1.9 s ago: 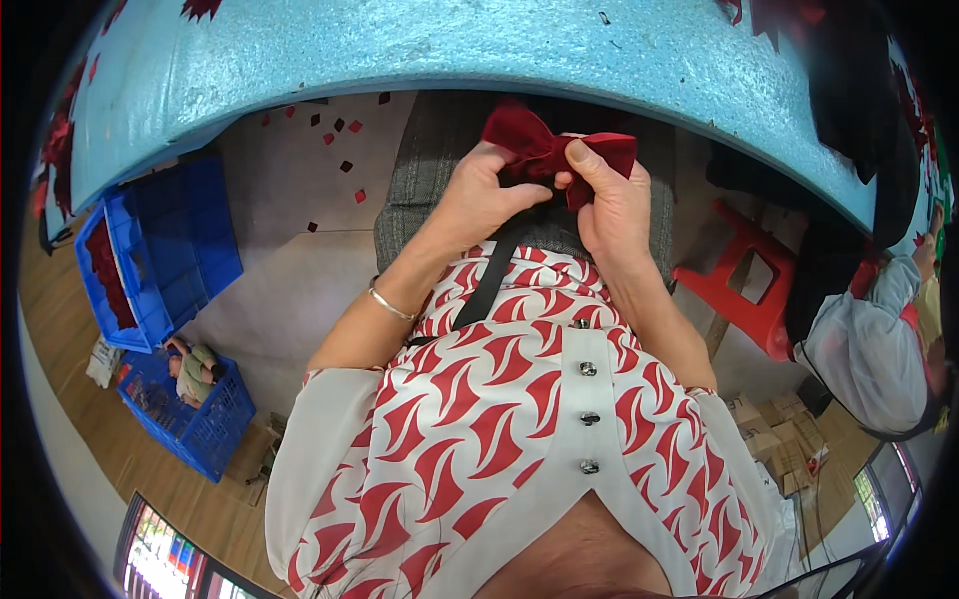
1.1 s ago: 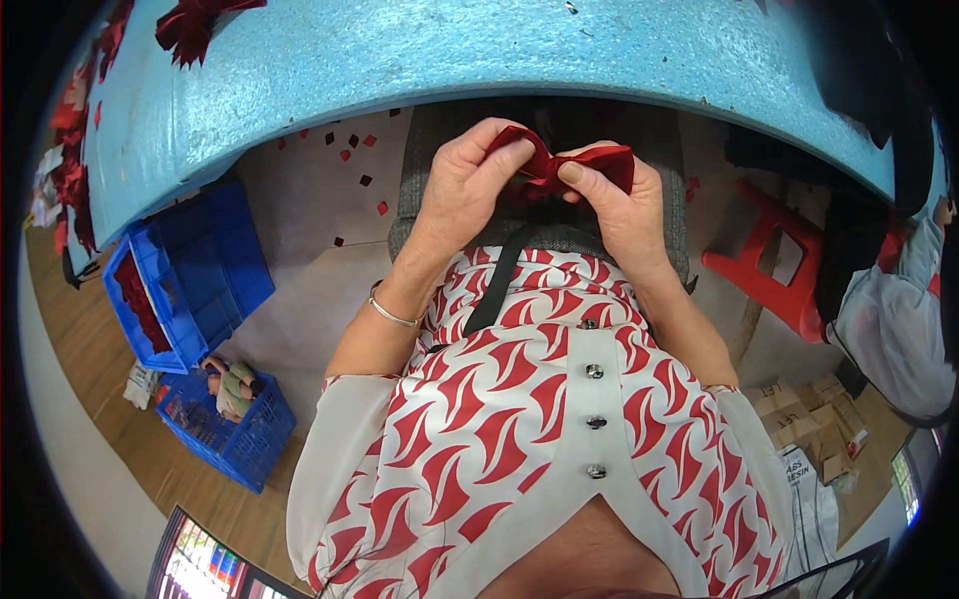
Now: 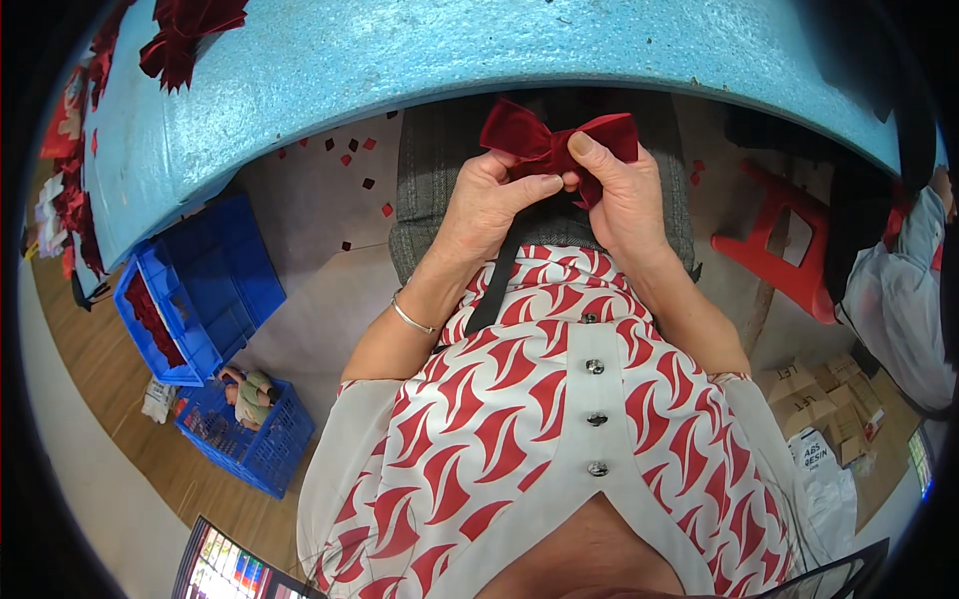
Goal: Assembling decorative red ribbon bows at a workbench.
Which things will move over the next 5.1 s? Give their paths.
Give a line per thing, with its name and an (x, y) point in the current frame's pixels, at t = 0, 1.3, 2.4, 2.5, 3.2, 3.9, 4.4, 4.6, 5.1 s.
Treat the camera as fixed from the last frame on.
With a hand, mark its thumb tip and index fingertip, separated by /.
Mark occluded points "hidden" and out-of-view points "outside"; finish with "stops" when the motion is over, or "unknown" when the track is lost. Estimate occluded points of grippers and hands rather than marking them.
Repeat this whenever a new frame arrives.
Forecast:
dark red velvet ribbon bow: (560, 151) (557, 133) (551, 131) (553, 130) (557, 150) (553, 161) (560, 159) (554, 160) (545, 157)
left hand: (555, 180)/(559, 155) (543, 134)/(537, 122) (538, 132)/(535, 126) (537, 133)/(533, 127) (535, 144)/(538, 136) (535, 154)/(538, 137) (540, 147)/(536, 134) (520, 124)/(524, 114) (503, 112)/(520, 108)
right hand: (581, 135)/(580, 136) (560, 183)/(569, 157) (640, 148)/(626, 150) (639, 150)/(625, 153) (601, 151)/(602, 141) (604, 138)/(590, 129) (591, 143)/(584, 132) (585, 148)/(582, 137) (637, 131)/(618, 111)

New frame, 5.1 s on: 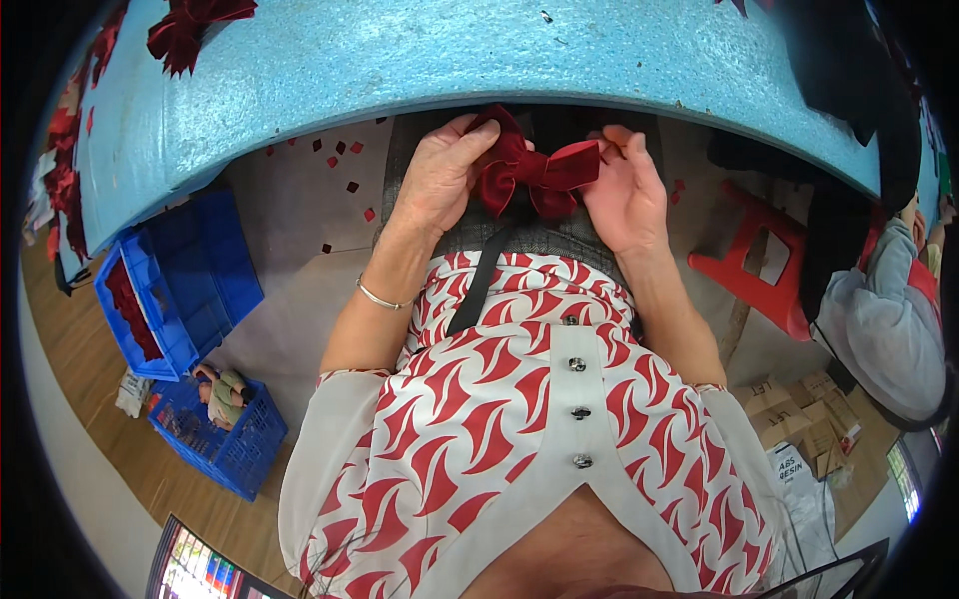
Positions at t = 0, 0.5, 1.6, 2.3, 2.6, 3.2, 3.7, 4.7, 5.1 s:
dark red velvet ribbon bow: (532, 169) (559, 166) (594, 149) (569, 135) (520, 97) (513, 102) (513, 88) (532, 152) (467, 51)
left hand: (495, 124)/(511, 121) (527, 151)/(535, 147) (478, 137)/(479, 125) (522, 147)/(522, 114) (499, 105)/(493, 85) (470, 99)/(481, 86) (482, 91)/(477, 75) (486, 167)/(483, 155) (421, 60)/(406, 18)
right hand: (622, 148)/(604, 129) (581, 173)/(581, 159) (620, 153)/(615, 137) (600, 136)/(600, 119) (539, 143)/(534, 90) (513, 162)/(514, 98) (537, 149)/(524, 132) (625, 133)/(628, 113) (556, 133)/(544, 125)

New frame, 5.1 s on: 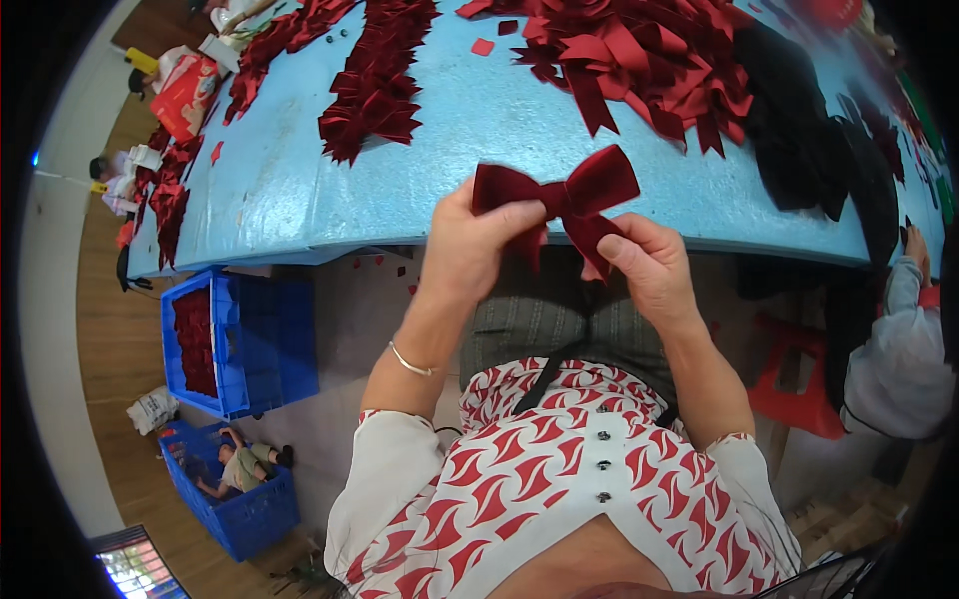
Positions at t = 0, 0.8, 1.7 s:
dark red velvet ribbon bow: (556, 199) (538, 180) (515, 168)
left hand: (535, 200)/(525, 176) (555, 217)/(545, 156) (486, 141)/(479, 141)
right hand: (601, 247)/(594, 243) (625, 229)/(624, 227) (634, 236)/(633, 237)

